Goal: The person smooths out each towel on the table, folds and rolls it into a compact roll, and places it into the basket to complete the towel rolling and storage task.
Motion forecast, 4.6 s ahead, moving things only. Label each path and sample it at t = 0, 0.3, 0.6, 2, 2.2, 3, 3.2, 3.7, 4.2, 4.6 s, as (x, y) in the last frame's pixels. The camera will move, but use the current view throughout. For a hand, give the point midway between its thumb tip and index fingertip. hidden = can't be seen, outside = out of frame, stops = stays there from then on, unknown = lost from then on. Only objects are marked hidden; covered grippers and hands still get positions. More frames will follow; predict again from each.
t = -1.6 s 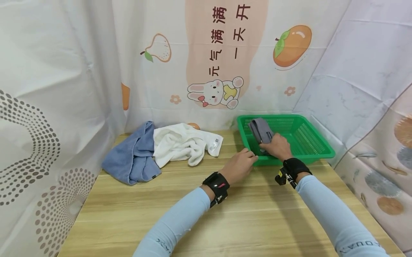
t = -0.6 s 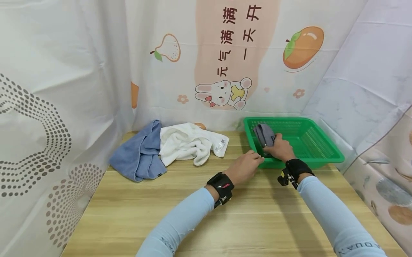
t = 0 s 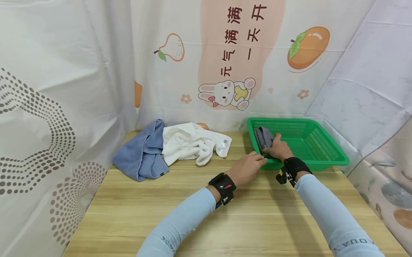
white towel: (192, 143) (192, 143) (192, 143) (192, 143) (192, 143) (203, 163) (205, 167) (229, 172) (217, 187) (215, 190)
right hand: (276, 142) (275, 143) (274, 144) (270, 139) (247, 149) (219, 175) (222, 172) unknown

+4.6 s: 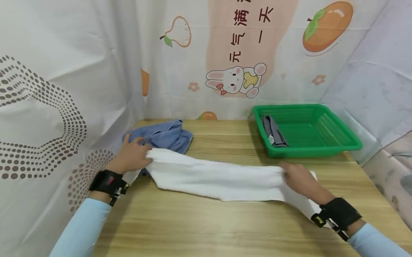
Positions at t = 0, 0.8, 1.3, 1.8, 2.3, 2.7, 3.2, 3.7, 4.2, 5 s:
white towel: (222, 180) (220, 195) (225, 187) (230, 205) (226, 195) (226, 194) (251, 196) (243, 196) (260, 198) (261, 202)
left hand: (153, 153) (139, 150) (133, 136) (144, 192) (133, 173) (154, 161) (214, 171) (203, 178) (208, 191) (219, 192)
right hand: (289, 173) (318, 159) (341, 151) (334, 206) (307, 187) (276, 178) (210, 181) (248, 171) (298, 164) (305, 170)

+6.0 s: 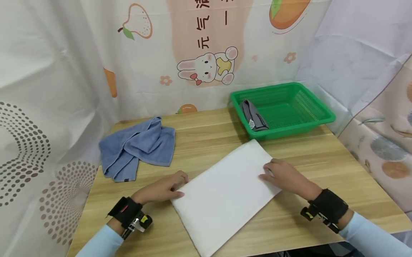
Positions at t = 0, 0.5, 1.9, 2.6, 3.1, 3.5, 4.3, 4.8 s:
white towel: (224, 195) (205, 185) (206, 160) (206, 159) stops
left hand: (190, 190) (183, 210) (200, 205) (192, 190) (191, 188) (195, 195) (194, 183) (193, 179)
right hand: (268, 173) (220, 149) (237, 192) (241, 184) (239, 187) (238, 188) (237, 177) (238, 176)

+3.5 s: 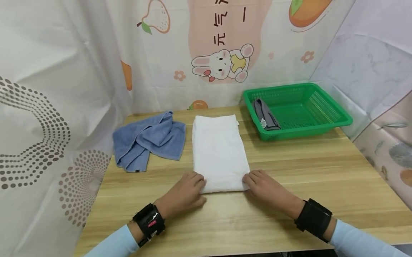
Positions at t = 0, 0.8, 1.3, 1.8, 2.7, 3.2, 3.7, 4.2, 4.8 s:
white towel: (219, 154) (219, 154) (218, 153) (218, 152) (217, 152) (217, 152) (217, 152) (215, 149) (214, 148)
left hand: (208, 190) (207, 179) (207, 174) (208, 179) (208, 174) (207, 166) (208, 168) (209, 171) (207, 167)
right hand: (251, 185) (250, 175) (251, 173) (250, 178) (248, 171) (249, 163) (248, 164) unknown

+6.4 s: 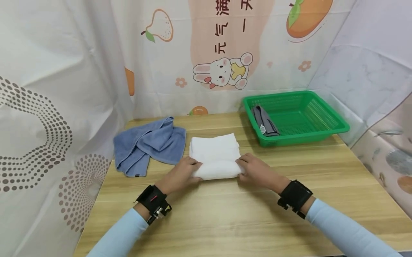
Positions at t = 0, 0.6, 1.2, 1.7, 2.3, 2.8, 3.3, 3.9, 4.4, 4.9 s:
white towel: (216, 158) (217, 163) (216, 162) (214, 161) (214, 158) (217, 165) stops
right hand: (243, 169) (242, 169) (241, 170) (238, 169) (237, 164) (237, 166) (237, 168) (235, 170) (234, 170) (234, 167)

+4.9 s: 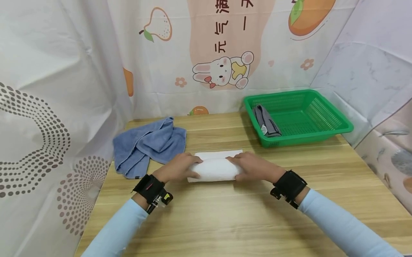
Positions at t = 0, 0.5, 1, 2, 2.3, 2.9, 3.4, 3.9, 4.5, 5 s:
left hand: (205, 171) (207, 172) (209, 176) (209, 170) stops

